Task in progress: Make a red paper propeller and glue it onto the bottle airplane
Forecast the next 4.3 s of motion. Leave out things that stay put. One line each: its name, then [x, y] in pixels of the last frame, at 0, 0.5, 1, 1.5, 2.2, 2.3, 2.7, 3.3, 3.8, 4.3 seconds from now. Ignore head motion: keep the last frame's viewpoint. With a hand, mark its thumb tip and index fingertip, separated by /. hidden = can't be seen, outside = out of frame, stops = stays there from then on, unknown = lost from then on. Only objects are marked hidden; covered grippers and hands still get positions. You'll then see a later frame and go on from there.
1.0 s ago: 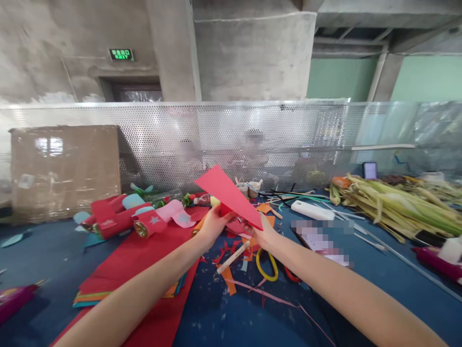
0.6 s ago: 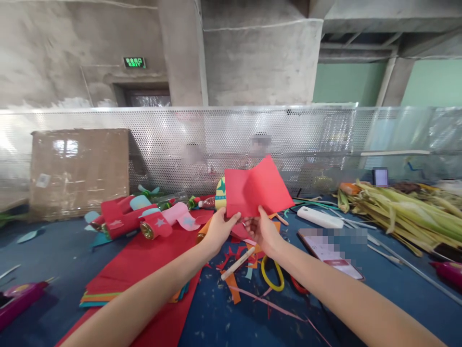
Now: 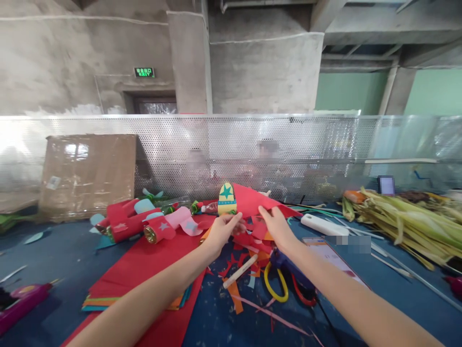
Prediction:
red paper sheet: [254, 202] [254, 210] [253, 206] [253, 208] [251, 214] [251, 214] [253, 211] [254, 216] [260, 227] [264, 237]
left hand: [243, 213]/[244, 225] [245, 220]/[253, 209] [246, 218]/[249, 220] [249, 218]/[250, 221] [230, 200]/[232, 203] [230, 199]/[230, 202] [226, 197]/[228, 199] [220, 193]/[222, 189] [218, 190]/[223, 184] [217, 186]/[230, 191]
right hand: [253, 208]/[252, 205] [263, 216]/[257, 217] [254, 215]/[252, 214] [260, 214]/[258, 218] [281, 197]/[279, 202] [282, 196]/[280, 201] [287, 189]/[286, 194] [287, 185]/[289, 189] stops

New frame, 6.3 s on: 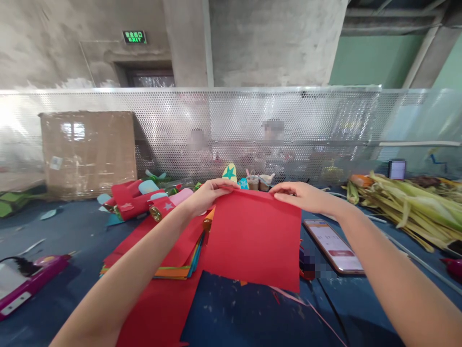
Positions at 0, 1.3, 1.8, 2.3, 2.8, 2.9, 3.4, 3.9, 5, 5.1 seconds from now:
red paper sheet: [256, 237] [261, 242] [248, 217] [245, 209] [255, 212] [259, 213] [253, 198] [243, 201] [244, 224] [249, 220]
left hand: [236, 193]/[237, 189] [251, 199]/[255, 201] [230, 180]/[230, 180] [223, 175]/[223, 176] [226, 175]/[225, 177] [221, 170]/[220, 173] [232, 184]/[230, 175] [226, 186]/[228, 174] stops
right hand: [274, 194]/[268, 199] [266, 196]/[262, 205] [285, 183]/[284, 189] [295, 176]/[296, 180] [279, 184]/[278, 188] [282, 182]/[281, 186] [282, 176]/[277, 172] [271, 194]/[271, 176] [275, 194]/[270, 194] [276, 192]/[272, 193]

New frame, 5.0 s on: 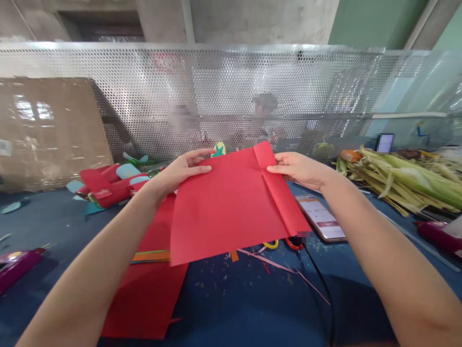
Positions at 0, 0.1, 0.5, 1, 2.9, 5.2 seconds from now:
red paper sheet: [232, 204] [237, 200] [237, 159] [219, 175] [212, 204] hidden
scissors with yellow and red handles: [280, 243] [280, 243] [280, 243] [280, 243] [280, 243] [260, 204]
left hand: [213, 167]/[216, 151] [214, 167]/[213, 151] [255, 184]/[256, 206] [235, 202]/[241, 205] [230, 225]/[229, 233] unknown
right hand: [265, 171]/[259, 172] [265, 169]/[261, 170] [270, 156]/[267, 149] [257, 166]/[251, 160] [297, 212]/[305, 201] [261, 201]/[253, 220]

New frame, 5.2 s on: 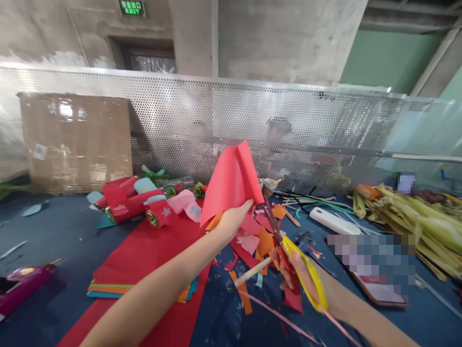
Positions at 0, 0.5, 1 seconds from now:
scissors with yellow and red handles: [286, 251] [286, 255] [293, 257]
right hand: [289, 250]/[274, 265] [289, 267]/[273, 264] [293, 274]/[276, 251]

